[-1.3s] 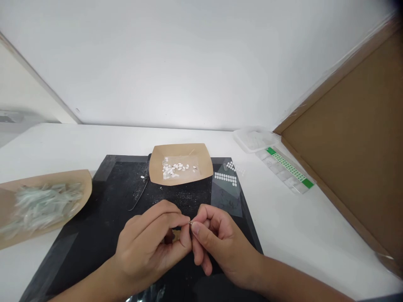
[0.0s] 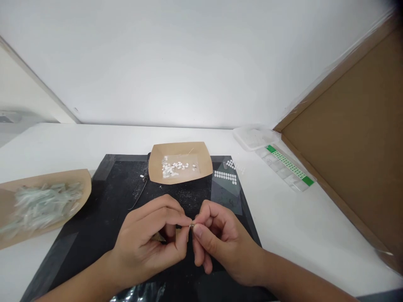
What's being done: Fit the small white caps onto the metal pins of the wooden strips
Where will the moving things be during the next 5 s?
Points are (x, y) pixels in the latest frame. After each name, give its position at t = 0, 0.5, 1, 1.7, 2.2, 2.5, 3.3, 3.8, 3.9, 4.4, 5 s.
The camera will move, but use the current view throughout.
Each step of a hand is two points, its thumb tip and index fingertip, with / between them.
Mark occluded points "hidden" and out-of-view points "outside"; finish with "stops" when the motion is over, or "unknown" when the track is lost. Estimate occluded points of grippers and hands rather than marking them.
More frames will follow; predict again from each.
small metal pin: (192, 225) (193, 228) (194, 234) (194, 226) (195, 230) (196, 230) (199, 255) (195, 229) (199, 227) stops
left hand: (185, 220)/(193, 224) (186, 225)/(195, 227) (186, 230)/(191, 241) (185, 229)/(196, 225) (187, 230)/(197, 229) (186, 231)/(197, 230) (190, 251)/(197, 253) (186, 234)/(192, 236) (187, 232)/(193, 232) (187, 226)/(194, 224) (187, 226)/(193, 226)
right hand: (193, 225)/(198, 231) (194, 226)/(197, 232) (197, 239)/(198, 240) (201, 228)/(195, 229) (200, 228)/(194, 234) (200, 230)/(197, 236) (197, 261)/(206, 253) (197, 234)/(198, 234) (197, 234)/(197, 232) (199, 230)/(195, 227) (197, 228)/(196, 229)

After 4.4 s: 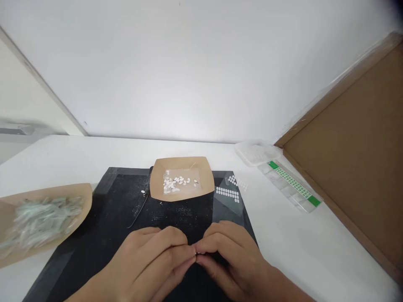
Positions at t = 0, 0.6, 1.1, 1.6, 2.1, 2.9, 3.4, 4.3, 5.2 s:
small metal pin: (197, 254) (199, 252) (197, 250) (194, 239) (196, 246) (195, 243) (205, 217) (215, 208) (192, 246)
small white cap: hidden (193, 246) (193, 241) (194, 236) (194, 246) (194, 242) (204, 215) (214, 207) (191, 246)
left hand: (187, 253)/(195, 251) (187, 252)/(193, 252) (188, 249)/(195, 253) (185, 243)/(194, 240) (187, 249)/(196, 247) (186, 244)/(194, 241) (152, 207)/(163, 181) (162, 211)/(134, 176) (175, 245)/(193, 250)
right hand: (200, 258)/(196, 254) (198, 255)/(196, 256) (200, 251)/(197, 256) (195, 240)/(196, 249) (197, 247)/(197, 255) (197, 247)/(200, 256) (210, 219)/(207, 224) (215, 212)/(215, 215) (193, 247)/(195, 245)

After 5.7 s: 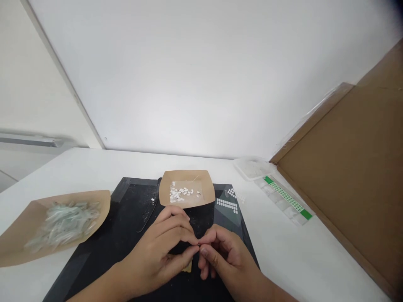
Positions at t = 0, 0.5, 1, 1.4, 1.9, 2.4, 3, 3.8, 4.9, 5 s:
small metal pin: (200, 245) (199, 244) (198, 244) (201, 239) (198, 244) (198, 245) (197, 245) (194, 251) (194, 265) (194, 267)
small white cap: hidden hidden hidden hidden hidden hidden hidden (193, 249) (192, 266) (192, 268)
left hand: (193, 243)/(199, 246) (192, 242)/(200, 245) (189, 241)/(199, 245) (189, 241)/(204, 239) (189, 241)/(200, 246) (189, 240)/(197, 248) (191, 237)/(198, 247) (189, 239)/(193, 249) (188, 256)/(191, 268) (188, 257)/(191, 269)
right hand: (199, 245)/(199, 249) (199, 246)/(200, 250) (200, 246)/(200, 249) (203, 240)/(202, 245) (201, 246)/(200, 250) (199, 247)/(199, 252) (198, 249)/(199, 252) (195, 253)/(198, 257) (199, 268)/(196, 271) (199, 269)/(196, 272)

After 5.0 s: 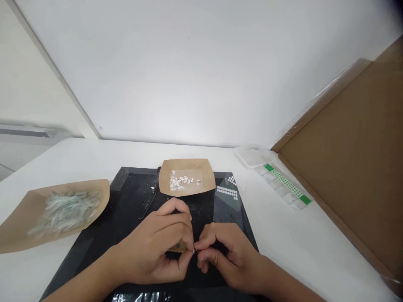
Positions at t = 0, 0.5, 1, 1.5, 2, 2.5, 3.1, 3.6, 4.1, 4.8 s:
small metal pin: (195, 250) (195, 256) (195, 261) (195, 262) (195, 264) (195, 268) (198, 263) stops
small white cap: (193, 251) (194, 258) (194, 262) (194, 264) (194, 265) (194, 269) (198, 264) stops
left hand: (190, 241)/(192, 253) (190, 246)/(193, 260) (190, 251)/(191, 264) (191, 254)/(193, 264) (190, 255)/(191, 266) (190, 256)/(193, 268) (198, 247)/(195, 259) (196, 247)/(190, 260) (196, 248)/(189, 263) (195, 254)/(196, 258)
right hand: (200, 252)/(197, 254) (199, 260)/(198, 264) (198, 266)/(199, 268) (198, 266)/(199, 272) (199, 266)/(199, 272) (199, 272)/(199, 273) (204, 263)/(200, 263) (201, 267)/(201, 261) (201, 262)/(200, 264) (202, 267)/(202, 264)

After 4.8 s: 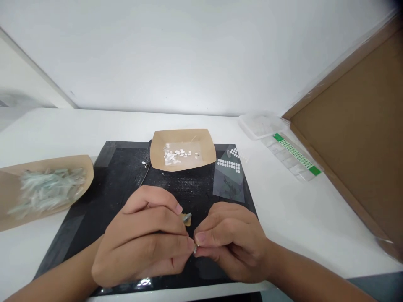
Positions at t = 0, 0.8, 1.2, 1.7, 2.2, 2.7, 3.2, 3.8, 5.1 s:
small metal pin: (196, 249) (195, 236) (195, 237) (196, 242) (199, 231) (197, 236) (197, 236) (212, 217) (198, 205)
small white cap: (195, 249) (193, 236) (193, 237) (195, 244) (194, 236) (195, 237) (195, 238) (189, 222) hidden
left hand: (192, 235)/(192, 241) (178, 226)/(190, 234) unknown
right hand: (198, 255)/(199, 249) (197, 242)/(198, 235) (197, 237)/(197, 232) (196, 242)/(197, 244) (195, 241)/(195, 226) (199, 235)/(194, 237) (197, 236)/(193, 237) (212, 221)/(216, 214) (197, 205)/(197, 208)

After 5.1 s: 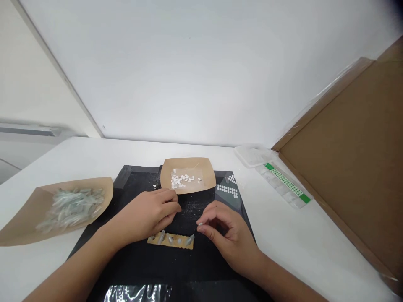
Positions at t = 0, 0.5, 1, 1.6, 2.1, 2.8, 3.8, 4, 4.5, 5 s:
small metal pin: (200, 224) (201, 220) (202, 219) (192, 229) (189, 231) stops
wooden strip with metal pins: (171, 241) (171, 241) (172, 240) (177, 232) (181, 231) stops
left hand: (174, 210)/(179, 213) (176, 204)/(181, 205) (172, 250)/(182, 235) (185, 237)/(187, 228) (183, 234)/(188, 228) (183, 235)/(187, 229) (185, 233)/(182, 225) (184, 232)/(182, 225) (185, 235)/(183, 226) (180, 235)/(182, 226)
right hand: (199, 224)/(199, 227) (201, 220)/(199, 221) (201, 221)/(202, 224) (195, 229)/(192, 230) (194, 231)/(191, 232) (197, 232)/(193, 231) (197, 233)/(192, 229) (197, 234)/(193, 229) (197, 235)/(193, 231) (197, 238)/(192, 228)

